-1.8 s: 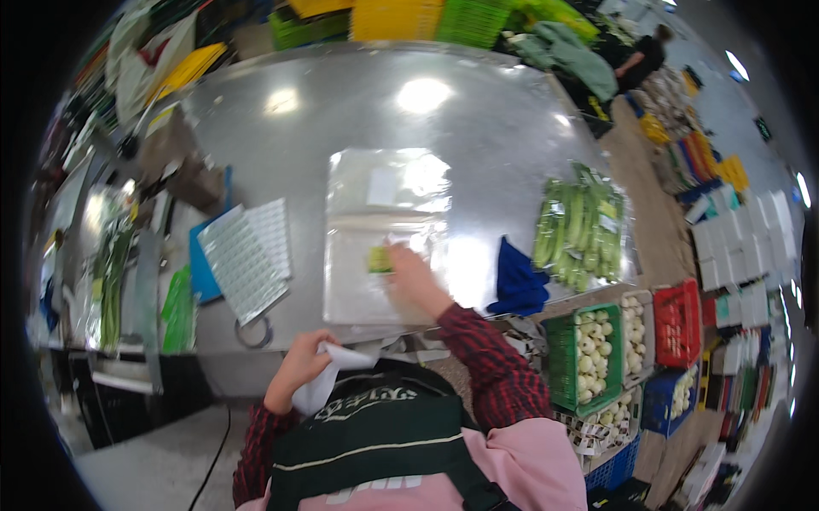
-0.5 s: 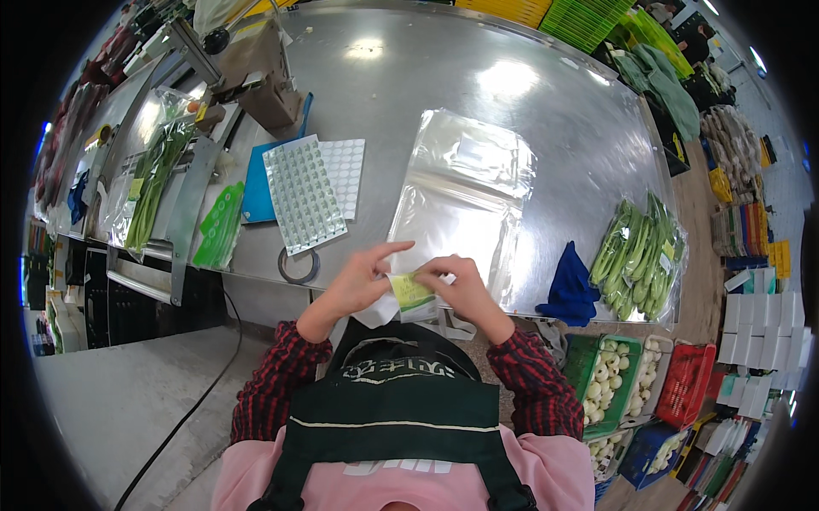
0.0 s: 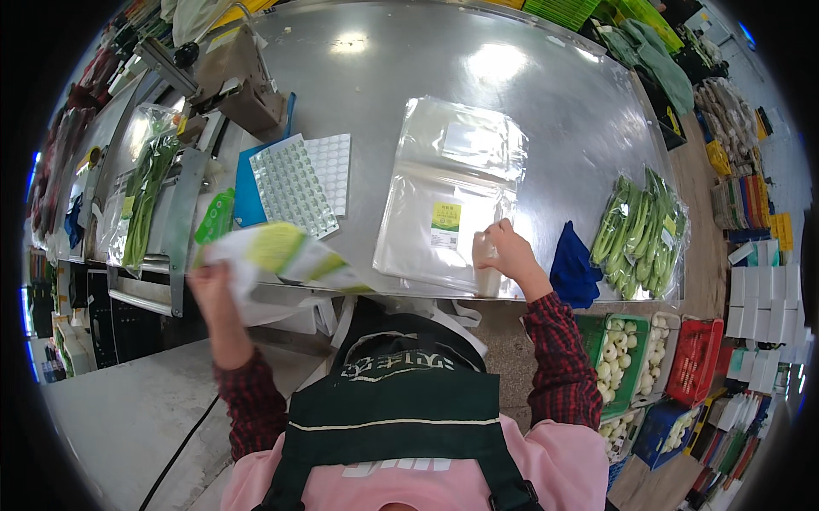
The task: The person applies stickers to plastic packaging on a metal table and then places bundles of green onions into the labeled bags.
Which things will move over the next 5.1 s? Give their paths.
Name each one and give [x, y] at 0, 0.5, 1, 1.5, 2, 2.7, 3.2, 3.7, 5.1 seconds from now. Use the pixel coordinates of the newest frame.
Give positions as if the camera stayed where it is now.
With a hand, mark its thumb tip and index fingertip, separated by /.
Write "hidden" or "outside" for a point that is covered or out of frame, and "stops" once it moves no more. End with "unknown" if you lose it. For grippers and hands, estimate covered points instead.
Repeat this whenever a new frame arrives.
strip of label backing paper: [275, 259] [321, 295] [369, 290] [382, 321] [376, 318] [385, 292] [385, 319] [372, 305] [343, 286]
green and white sticker: [445, 225] [445, 213] [459, 149] hidden hidden hidden hidden hidden hidden
green and white sticker: hidden hidden [391, 284] [440, 223] [440, 221] [440, 221] hidden hidden hidden
green and white sticker: hidden hidden hidden hidden hidden [404, 290] [447, 221] [454, 201] hidden
left hand: [233, 262]/[230, 253] [308, 284]/[322, 267] [375, 266]/[385, 241] [377, 311]/[379, 303] [372, 312]/[379, 302] [386, 275]/[399, 243] [379, 311]/[378, 305] [376, 293]/[379, 285] [333, 282]/[335, 274]
right hand: [476, 262]/[484, 232] [501, 218]/[500, 226] [390, 289]/[391, 276] [445, 231]/[453, 202] [481, 242]/[486, 242] [404, 291]/[404, 278] [454, 236]/[463, 201] [505, 210]/[506, 210] [487, 249]/[489, 247]

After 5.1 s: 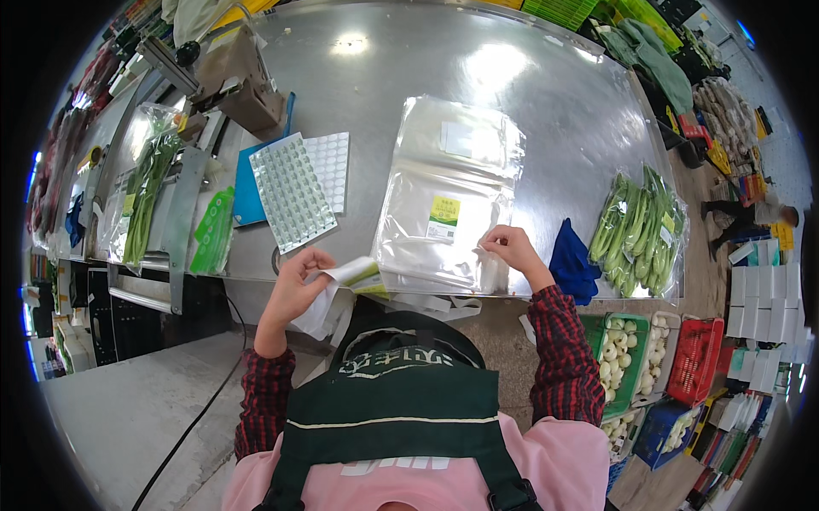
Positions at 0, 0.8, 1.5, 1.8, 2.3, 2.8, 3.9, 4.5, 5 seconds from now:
strip of label backing paper: [340, 282] [377, 290] [366, 319] [367, 312] [384, 293] [365, 317] [387, 296] [375, 313] [361, 296]
green and white sticker: hidden [399, 288] [443, 221] [444, 213] [459, 141] hidden hidden hidden hidden
green and white sticker: hidden hidden hidden hidden [404, 292] [444, 222] [457, 146] hidden hidden
green and white sticker: hidden hidden hidden hidden hidden hidden [426, 248] [461, 150] [461, 150]
left hand: [330, 278]/[333, 270] [383, 265]/[390, 252] [370, 310]/[367, 305] [369, 301]/[376, 293] [396, 276]/[404, 255] [372, 308]/[369, 304] [385, 289]/[396, 266] [371, 307]/[370, 302] [352, 284]/[358, 275]
right hand: [485, 247]/[487, 244] [406, 281]/[401, 268] [476, 263]/[485, 245] [494, 228]/[497, 230] [407, 292]/[407, 281] [461, 243]/[470, 214] [443, 234]/[441, 230] [480, 256]/[486, 251] [562, 246]/[577, 239]

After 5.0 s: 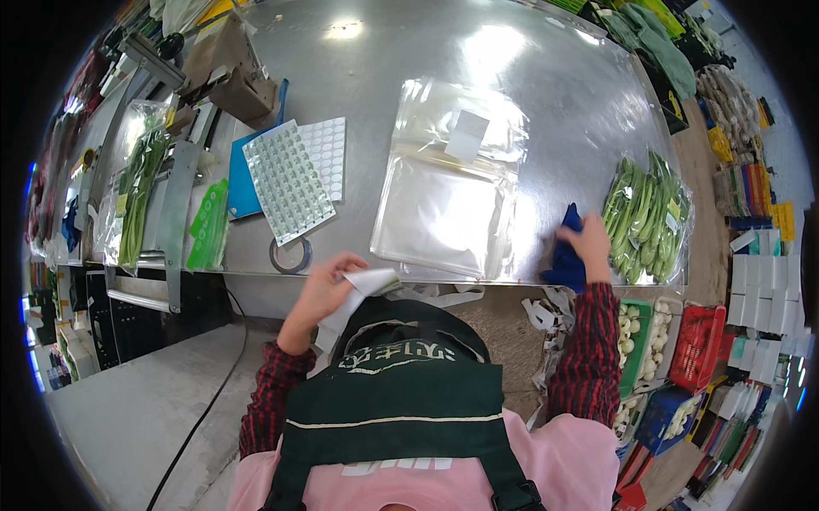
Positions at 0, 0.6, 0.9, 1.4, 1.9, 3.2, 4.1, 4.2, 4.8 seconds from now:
strip of label backing paper: [362, 286] [388, 273] [393, 289] [379, 306] [379, 291] [388, 279] [369, 286] [379, 290] [383, 316]
green and white sticker: hidden [415, 267] [440, 223] [447, 207] [447, 207] hidden hidden hidden hidden
green and white sticker: hidden hidden hidden hidden [409, 278] [480, 126] hidden hidden hidden
green and white sticker: hidden hidden hidden hidden hidden hidden [387, 275] [405, 282] [448, 205]
left hand: [353, 273]/[360, 264] [397, 249]/[406, 230] [389, 288]/[394, 274] [381, 297]/[380, 292] [388, 261]/[398, 245] [381, 268]/[384, 264] [374, 271]/[378, 265] [387, 275]/[392, 264] [387, 303]/[386, 299]
right hand: [570, 233]/[585, 227] [419, 268]/[418, 252] [453, 209]/[453, 202] [487, 242]/[493, 235] [429, 270]/[428, 249] [554, 170]/[552, 165] [433, 262]/[436, 252] [419, 279]/[420, 273] [489, 239]/[492, 226]

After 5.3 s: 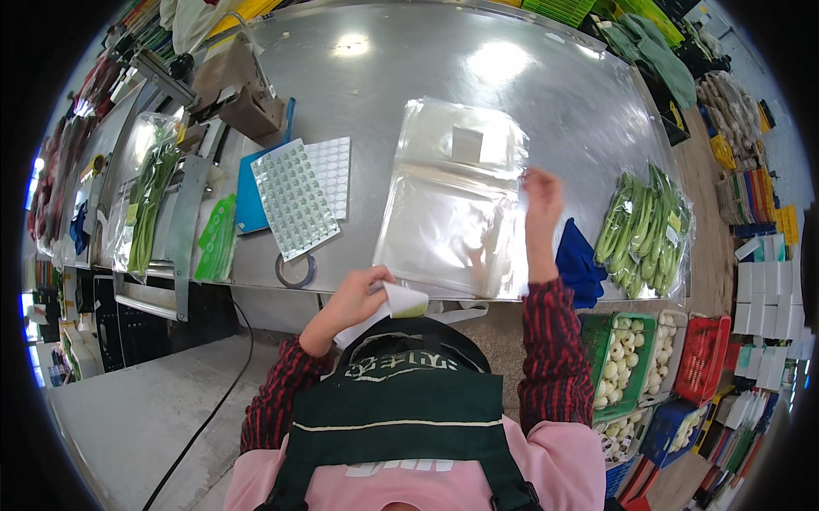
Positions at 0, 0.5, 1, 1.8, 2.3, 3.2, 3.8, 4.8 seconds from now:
strip of label backing paper: [390, 304] [399, 295] [380, 321] [385, 306] [384, 304] [375, 302] [379, 312] [388, 289]
green and white sticker: hidden hidden hidden [408, 308] [420, 280] hidden hidden hidden
green and white sticker: hidden hidden hidden hidden hidden hidden [419, 289] [481, 153]
left hand: [387, 291]/[390, 285] [384, 302]/[387, 292] [383, 313]/[381, 307] [390, 277]/[401, 246] [388, 291]/[394, 277] [372, 292]/[379, 285] [383, 295]/[391, 274] [382, 272]/[384, 266]
right hand: [529, 180]/[531, 173] [457, 218]/[457, 211] [488, 256]/[494, 253] [434, 262]/[432, 258] [425, 258]/[425, 256] [532, 188]/[528, 186] [431, 259]/[431, 256] [480, 217]/[489, 199]

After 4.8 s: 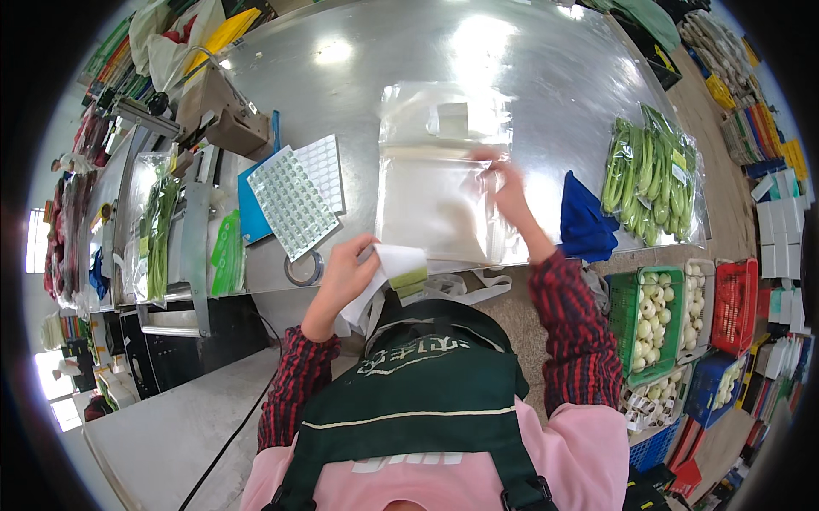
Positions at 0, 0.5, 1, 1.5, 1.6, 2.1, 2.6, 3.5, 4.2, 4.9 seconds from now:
strip of label backing paper: [388, 271] [387, 284] [380, 288] [387, 274] [388, 273] [391, 273] [372, 269] [394, 274] [393, 326] hidden
green and white sticker: [408, 281] [418, 235] [445, 128] [445, 128] [445, 128] hidden hidden hidden hidden hidden
green and white sticker: hidden hidden hidden hidden [414, 262] [441, 196] [446, 198] [446, 198] hidden hidden
green and white sticker: hidden hidden hidden hidden hidden hidden hidden [416, 269] [441, 199] [456, 134]
left hand: [379, 255]/[381, 250] [384, 276]/[386, 254] [366, 285]/[368, 278] [379, 262]/[384, 254] [378, 257]/[380, 250] [377, 266]/[378, 250] [352, 272]/[352, 264] [386, 262]/[390, 253] [382, 313]/[382, 301] [392, 315]/[400, 297]
right hand: [464, 182]/[470, 163] [434, 213]/[433, 209] [481, 231]/[482, 222] [490, 155]/[497, 137] [420, 249]/[415, 220] [450, 177]/[449, 177] [490, 231]/[490, 216] [442, 226]/[437, 201] [454, 207]/[456, 176] [516, 134]/[511, 141]

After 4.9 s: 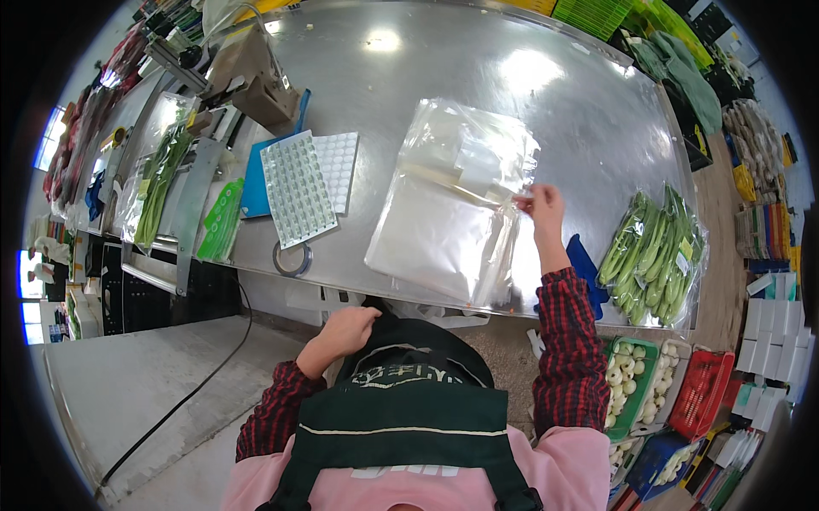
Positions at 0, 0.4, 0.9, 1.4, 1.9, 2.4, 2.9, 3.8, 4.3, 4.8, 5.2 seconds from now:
small stack of clear plastic bags: hidden hidden [436, 239] [400, 250] [244, 236] [241, 235] [227, 237] [221, 228] stops
green and white sticker: [479, 171] [463, 150] [463, 150] [463, 150] [463, 150] [463, 150] [463, 150] [463, 150] [483, 146] [484, 156] [480, 157]
left hand: [366, 327]/[378, 311] [411, 292]/[408, 253] [395, 240]/[364, 208] [344, 252]/[353, 243] [199, 286]/[211, 281] [184, 291]/[194, 287] [175, 291]/[184, 290] [318, 250]/[320, 250] [417, 221]/[420, 188] [413, 197]/[403, 166] [413, 207]/[403, 178]
right hand: [537, 185]/[530, 190] [485, 221]/[491, 198] [501, 236]/[516, 228] [510, 204]/[493, 180] [276, 224]/[279, 208] [269, 226]/[273, 214] [243, 234]/[246, 223] [509, 235]/[530, 232] [472, 228]/[492, 203] [501, 171]/[535, 184] [504, 170]/[514, 171]

